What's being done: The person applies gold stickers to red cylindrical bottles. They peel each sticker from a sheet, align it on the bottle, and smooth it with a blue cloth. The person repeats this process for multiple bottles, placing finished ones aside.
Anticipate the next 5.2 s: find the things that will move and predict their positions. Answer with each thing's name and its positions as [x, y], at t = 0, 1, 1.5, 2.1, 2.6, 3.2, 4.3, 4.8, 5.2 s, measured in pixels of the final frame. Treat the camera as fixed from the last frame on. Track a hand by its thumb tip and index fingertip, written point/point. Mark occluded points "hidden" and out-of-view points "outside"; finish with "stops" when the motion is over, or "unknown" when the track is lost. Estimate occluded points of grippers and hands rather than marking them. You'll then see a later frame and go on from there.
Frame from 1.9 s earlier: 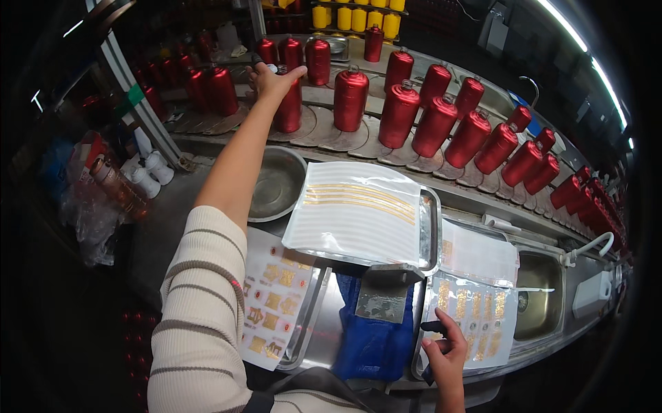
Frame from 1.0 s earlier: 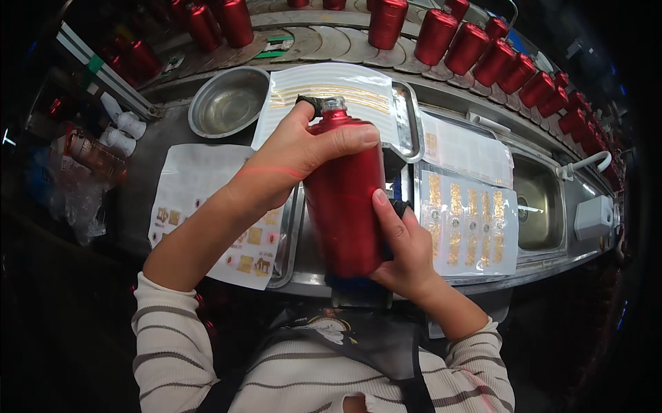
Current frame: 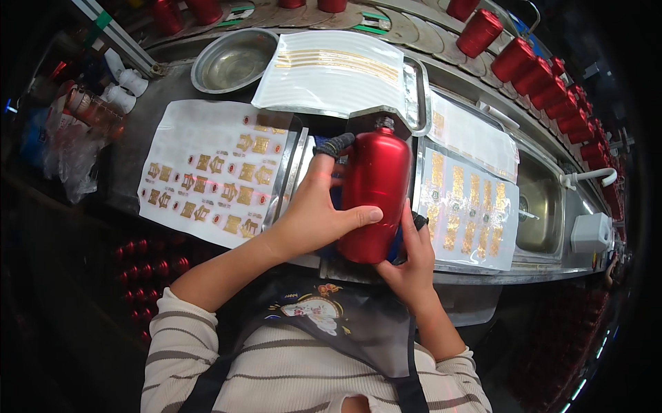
thin gold strip sticker: hidden hidden [427, 126] [372, 251] [375, 247] [374, 246] [366, 243] [365, 239] [363, 246]
dark blue scraper card: hidden [440, 203] [488, 194] [411, 297] [411, 295] [410, 297] hidden hidden hidden
left hand: [379, 212]/[347, 146] [298, 59]/[287, 50] [391, 113]/[389, 79] [343, 249]/[338, 217] [348, 242]/[344, 210] [335, 235]/[332, 207] [338, 268]/[330, 250] [356, 259]/[366, 248] [349, 255]/[349, 214]
right hand: [376, 256]/[406, 200] [433, 152]/[439, 115] [455, 143]/[452, 153] [397, 256]/[400, 258] [400, 253]/[401, 257] [400, 255]/[403, 259] [386, 246]/[395, 251] [393, 243]/[395, 246] [393, 253]/[395, 256]

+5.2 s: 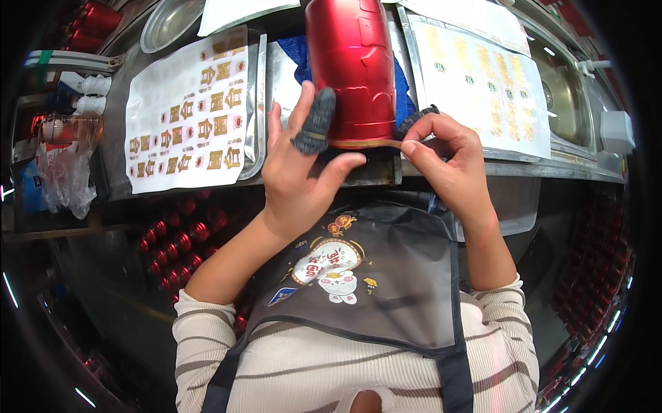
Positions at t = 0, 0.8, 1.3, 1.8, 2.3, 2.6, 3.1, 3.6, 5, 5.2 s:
thin gold strip sticker: [367, 144] [371, 144] [373, 145] [378, 142] [370, 147] [382, 142] [366, 147] [377, 146] stops
dark blue scraper card: hidden [439, 196] [445, 200] [444, 199] [442, 198] [445, 196] [438, 202] [449, 211] [445, 196] [441, 195]
left hand: [354, 160]/[335, 106] [369, 156]/[387, 123] [336, 177]/[327, 150] [370, 157]/[387, 128] [339, 182]/[326, 153] [349, 170]/[354, 143] [347, 166]/[330, 121] [343, 176]/[332, 153] [356, 167]/[364, 140] [374, 151]/[384, 118]
right hand: [407, 144]/[411, 148] [410, 143]/[413, 141] [414, 143]/[417, 147] [412, 143]/[414, 145] [410, 148]/[413, 146] [412, 142]/[415, 143] [406, 148]/[411, 148] [423, 149]/[427, 152] [415, 144]/[417, 146] [408, 142]/[412, 143]

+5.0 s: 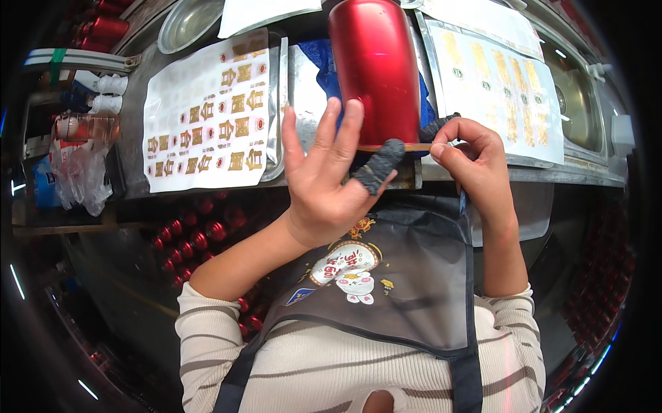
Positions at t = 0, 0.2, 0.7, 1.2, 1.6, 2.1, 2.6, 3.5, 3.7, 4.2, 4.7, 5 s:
red cylindrical bottle: [376, 70] [378, 67] [375, 76] [374, 71] [376, 74] [375, 74] [365, 73] [362, 73] [363, 73] [366, 70] [377, 71] [370, 68]
thin gold strip sticker: [405, 148] [401, 148] [389, 150] [383, 148] [386, 151] [398, 147] [384, 149] [386, 146] [354, 147] [370, 148] [383, 150] [389, 145]
dark blue scraper card: [462, 201] [458, 200] [453, 207] [451, 203] [442, 184] [426, 194] [411, 203] hidden hidden hidden hidden hidden
left hand: [377, 171]/[387, 145] [395, 155]/[406, 123] [358, 182]/[348, 153] [385, 162]/[401, 139] [372, 171]/[355, 125] [366, 179]/[360, 152] [360, 182]/[356, 151] [356, 178]/[353, 154] [358, 177]/[359, 152] [366, 156]/[362, 105] [383, 145]/[381, 94] [353, 145]/[322, 84]
right hand: [435, 150]/[436, 151] [429, 147]/[432, 148] [426, 151]/[431, 153] [424, 146]/[427, 148] [406, 165]/[426, 139] [383, 150]/[421, 122] [394, 149]/[415, 125] [393, 141]/[409, 124] [393, 141]/[407, 123] [418, 177]/[410, 166] [414, 186]/[402, 171] [377, 183]/[367, 172]

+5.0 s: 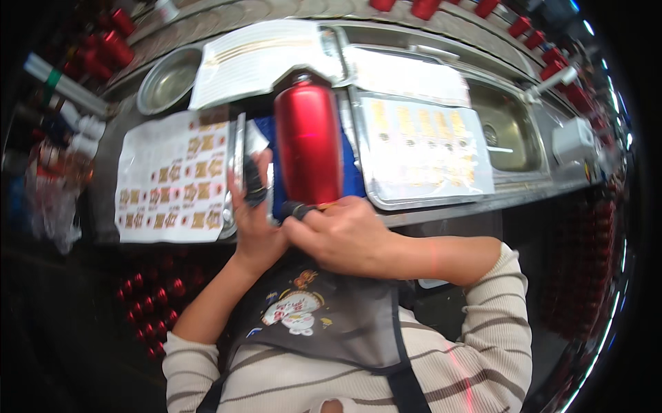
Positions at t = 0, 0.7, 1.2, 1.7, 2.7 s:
red cylindrical bottle: [308, 142] [316, 149] [317, 158] [327, 150] [319, 142]
thin gold strip sticker: [323, 205] [325, 218] [326, 228] [331, 220] [326, 209]
gold lettering label sticker: hidden hidden [401, 83] [399, 70] [319, 130]
dark blue scraper card: hidden [397, 111] [421, 92] [426, 97] [370, 150]
left hand: [296, 207]/[269, 157] [330, 219]/[284, 145] [334, 226]/[291, 151] [339, 221]/[294, 142] [315, 145]/[292, 146]
right hand: [314, 237]/[305, 228] [378, 83]/[388, 77] [399, 73]/[402, 59] [407, 65]/[413, 64] [326, 110]/[340, 108]

